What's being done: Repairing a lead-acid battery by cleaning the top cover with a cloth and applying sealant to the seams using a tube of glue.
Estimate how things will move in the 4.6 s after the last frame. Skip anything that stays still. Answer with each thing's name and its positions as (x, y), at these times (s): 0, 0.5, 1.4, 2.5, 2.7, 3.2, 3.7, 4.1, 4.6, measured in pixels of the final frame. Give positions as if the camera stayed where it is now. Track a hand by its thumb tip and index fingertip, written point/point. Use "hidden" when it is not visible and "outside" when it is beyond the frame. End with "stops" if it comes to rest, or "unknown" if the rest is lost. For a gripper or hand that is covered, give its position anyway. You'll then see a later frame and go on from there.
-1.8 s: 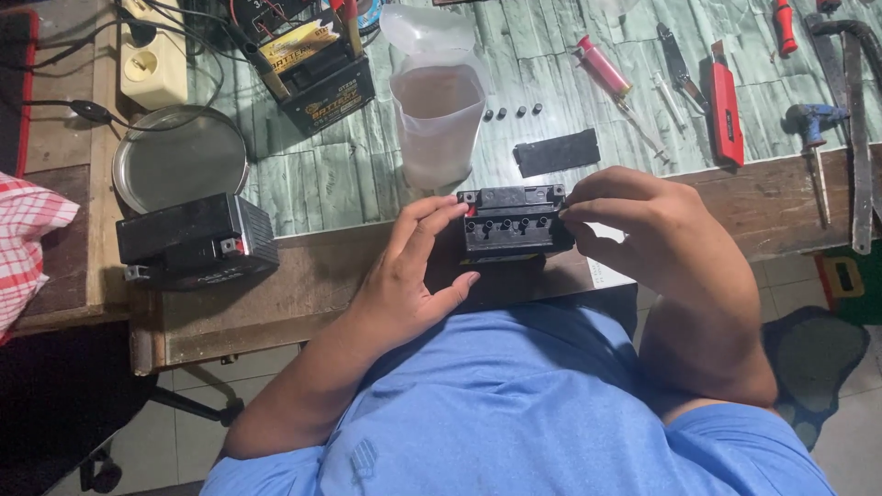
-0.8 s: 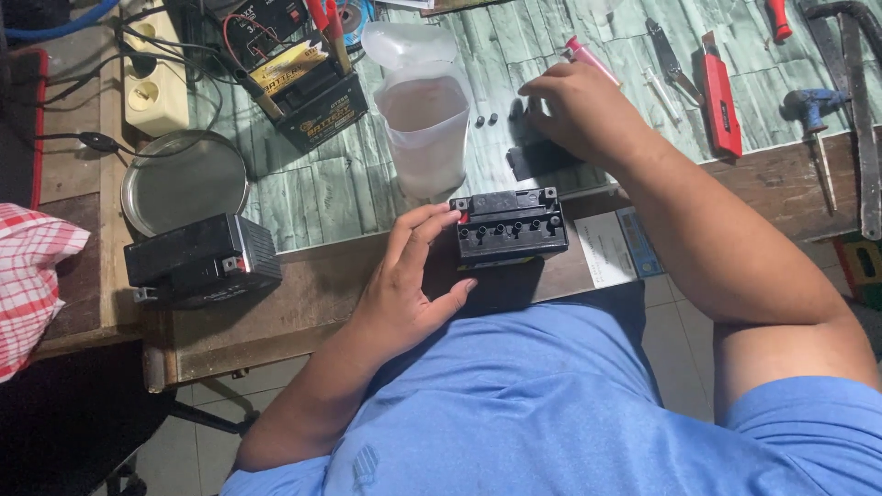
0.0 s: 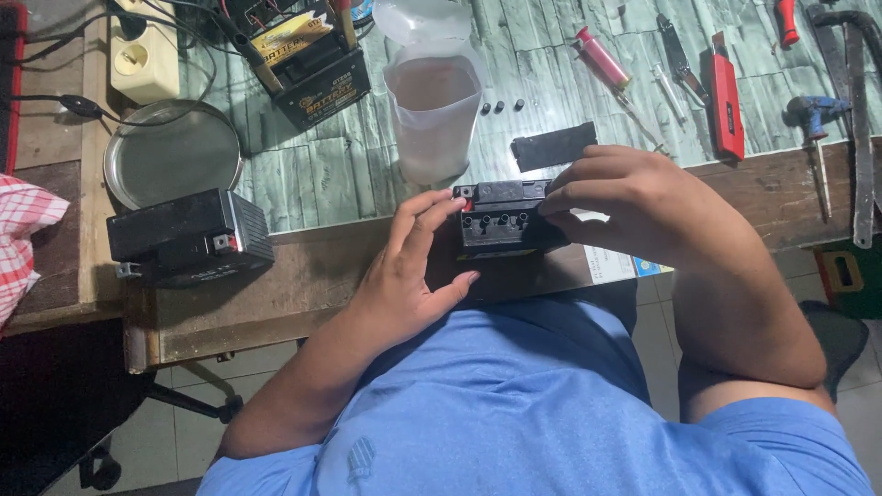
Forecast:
small black rubber cap: (520, 105) (520, 105) (520, 105) (519, 216) stops
small black rubber cap: (499, 106) (499, 106) (499, 106) (499, 106) (499, 106) (499, 106) (499, 108) (514, 204) (499, 219)
right hand: (552, 220)/(547, 213) (554, 227)/(544, 217) (565, 105)/(543, 84) (534, 227)/(523, 216) (540, 222)/(528, 216) (556, 189)/(534, 190) (507, 112)/(502, 108) (520, 209)/(520, 202) (506, 230)/(501, 218)

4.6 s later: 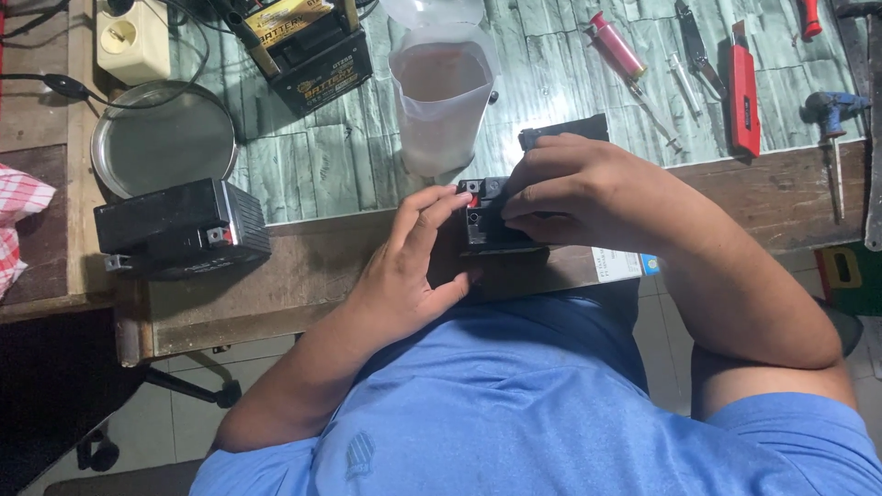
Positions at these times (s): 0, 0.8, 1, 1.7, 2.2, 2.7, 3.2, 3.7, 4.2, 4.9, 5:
small black rubber cap: (493, 96) (493, 96) (493, 96) (522, 153) (488, 218) stops
small black rubber cap: hidden hidden hidden hidden hidden hidden hidden (501, 94) (477, 211) (464, 216) (467, 215)
right hand: (513, 227)/(508, 215) (532, 231)/(515, 222) (539, 148)/(518, 153) (535, 158)/(536, 156) (494, 222)/(494, 220) (510, 226)/(494, 221) (554, 96)/(528, 87) (512, 104)/(504, 94) (491, 221)/(488, 210) (477, 221)/(478, 220) (482, 222)/(473, 214)

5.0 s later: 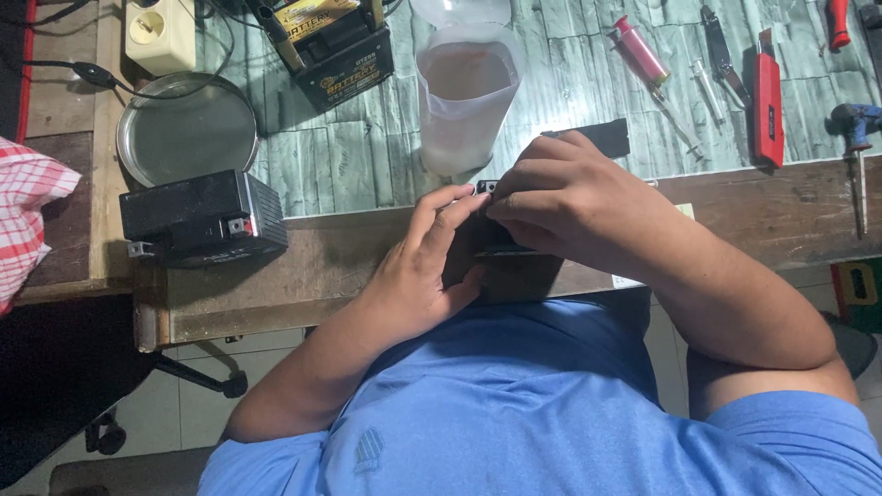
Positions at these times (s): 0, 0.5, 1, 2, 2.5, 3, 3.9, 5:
red and white checked cloth: (28, 209) (28, 209) (28, 209) (28, 209) (28, 209) (28, 209) (346, 403) (562, 225)
left hand: (488, 270)/(482, 197) (478, 275)/(483, 197) (477, 274)/(486, 194) (486, 273)/(485, 197) (478, 278)/(484, 197) (422, 294)/(404, 207) (305, 427)/(324, 334) (556, 276)/(519, 202)
right hand: (501, 223)/(492, 214) (496, 215)/(495, 214) (501, 222)/(497, 223) (506, 218)/(515, 221) (516, 222)/(488, 216) (525, 265)/(500, 223) (560, 358)/(536, 338) (583, 258)/(583, 222)

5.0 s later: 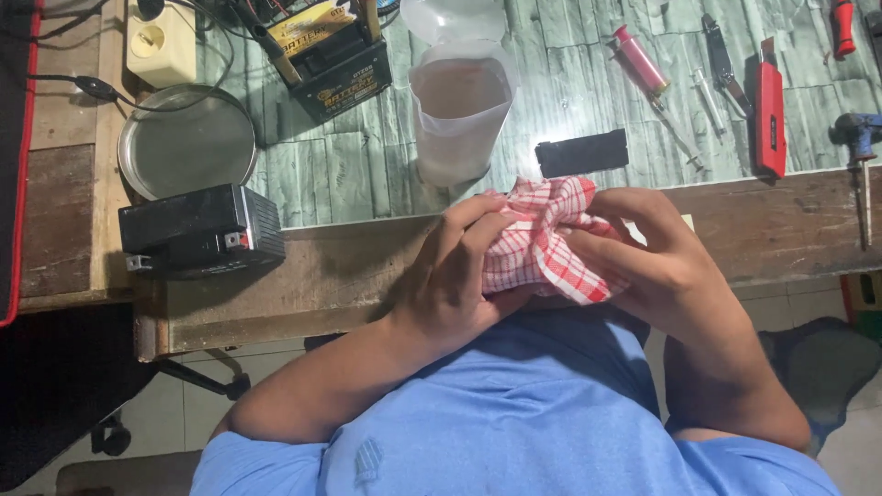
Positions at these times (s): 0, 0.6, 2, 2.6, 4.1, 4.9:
black lead-acid battery with exposed cell ports: (481, 250) (481, 250) (529, 230) (499, 231) (490, 210) (537, 242)
red and white checked cloth: (551, 241) (741, 202) (623, 225) (564, 213) (544, 223) (611, 200)
small black rubber cap: (583, 232) (583, 232) hidden hidden hidden (588, 251)
small black rubber cap: (564, 233) (564, 233) (565, 233) hidden hidden (569, 251)
small black rubber cap: (544, 233) (544, 233) (546, 232) hidden hidden (549, 251)
small black rubber cap: (525, 233) (525, 233) (527, 234) hidden hidden (530, 251)
left hand: (546, 292)/(507, 220) (525, 276)/(483, 184) (520, 274)/(482, 179) (520, 273)/(481, 180) (517, 264)/(472, 172) (515, 280)/(494, 209)
right hand: (575, 273)/(573, 239) (776, 225)/(794, 191) (611, 255)/(603, 224) (558, 257)/(539, 228) (510, 277)/(495, 272) (607, 297)/(595, 174)

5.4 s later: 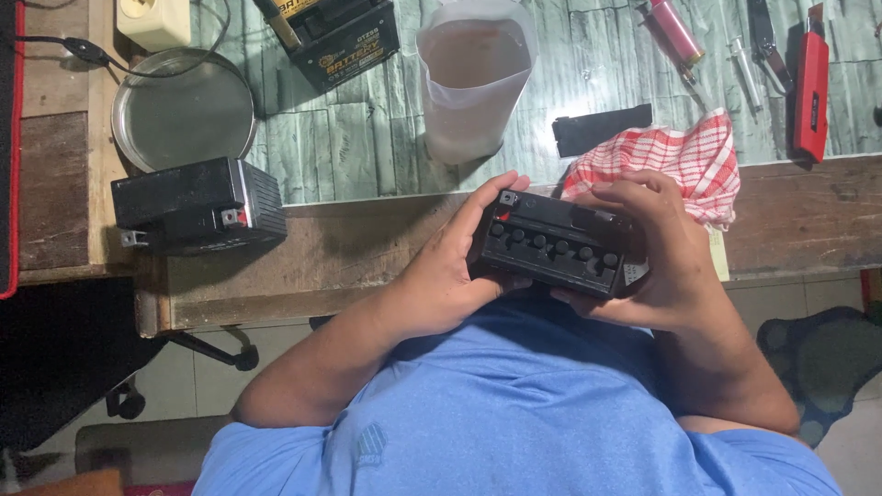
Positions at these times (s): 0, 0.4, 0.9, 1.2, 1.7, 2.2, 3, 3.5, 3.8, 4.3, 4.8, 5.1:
small black rubber cap: (609, 260) (603, 265) hidden hidden hidden hidden (596, 247) stops
small black rubber cap: (518, 236) (515, 235) (511, 234) (511, 232) (512, 229) (515, 230) hidden hidden (510, 250) stops
small black rubber cap: (498, 230) (495, 228) (491, 227) (492, 225) (492, 222) (495, 224) hidden hidden (490, 252) hidden hidden hidden
left hand: (523, 282)/(519, 176) (478, 259)/(482, 229) (454, 225)/(462, 261) (444, 217)/(455, 265) (476, 239)/(458, 250) (479, 229)/(480, 240) (493, 275)/(491, 286) (486, 252)/(471, 274) (452, 243)/(447, 257) (490, 263)/(463, 280) (502, 285)/(496, 274) (447, 265)/(469, 257)
right hand: (562, 296)/(603, 191) (549, 291)/(604, 199) (541, 284)/(593, 206) (537, 280)/(593, 205) (536, 277)/(590, 204) (543, 278)/(591, 191) (575, 303)/(559, 186) (576, 302)/(560, 182) (573, 300)/(561, 180) (568, 300)/(558, 185) (570, 298)/(556, 190) (567, 297)/(553, 191)

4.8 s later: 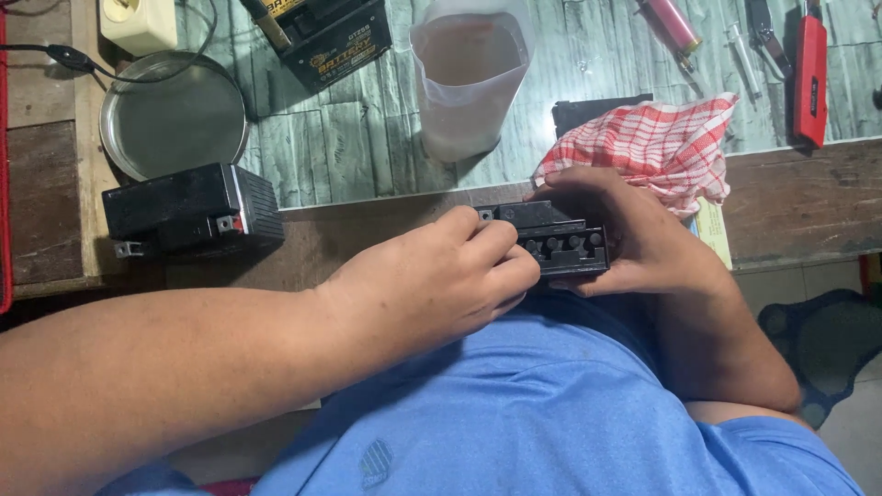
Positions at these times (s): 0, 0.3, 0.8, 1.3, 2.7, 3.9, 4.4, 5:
black lead-acid battery with exposed cell ports: (554, 241) (539, 241) (526, 238) (519, 229) (520, 217) (527, 236) (529, 239) (515, 241)
small black rubber cap: (595, 238) (592, 238) hidden hidden hidden hidden hidden (570, 250)
small black rubber cap: (575, 241) (572, 241) hidden hidden hidden (566, 236) (566, 239) (548, 248)
small black rubber cap: (553, 244) (550, 243) (528, 241) hidden hidden (546, 238) (546, 241) (528, 246)
small black rubber cap: (532, 247) (529, 245) (508, 244) hidden hidden (524, 241) (524, 241) (506, 244)
small black rubber cap: (507, 248) (508, 248) (488, 246) hidden hidden (504, 242) (503, 244) (485, 242)
small black rubber cap: hidden hidden hidden hidden hidden (483, 244) (483, 246) (465, 240)
left hand: (499, 282)/(492, 270) (442, 263)/(464, 255) (408, 251)/(418, 256) (462, 273)/(452, 218) (497, 275)/(477, 201) (507, 284)/(478, 196) (508, 286)/(480, 196) (487, 281)/(470, 189)
right hand: (567, 293)/(551, 184) (564, 292)/(548, 184) (548, 285)/(541, 203) (499, 279)/(485, 273) (489, 281)/(486, 281) (585, 275)/(600, 258) (581, 280)/(602, 253) (583, 278)/(589, 253)

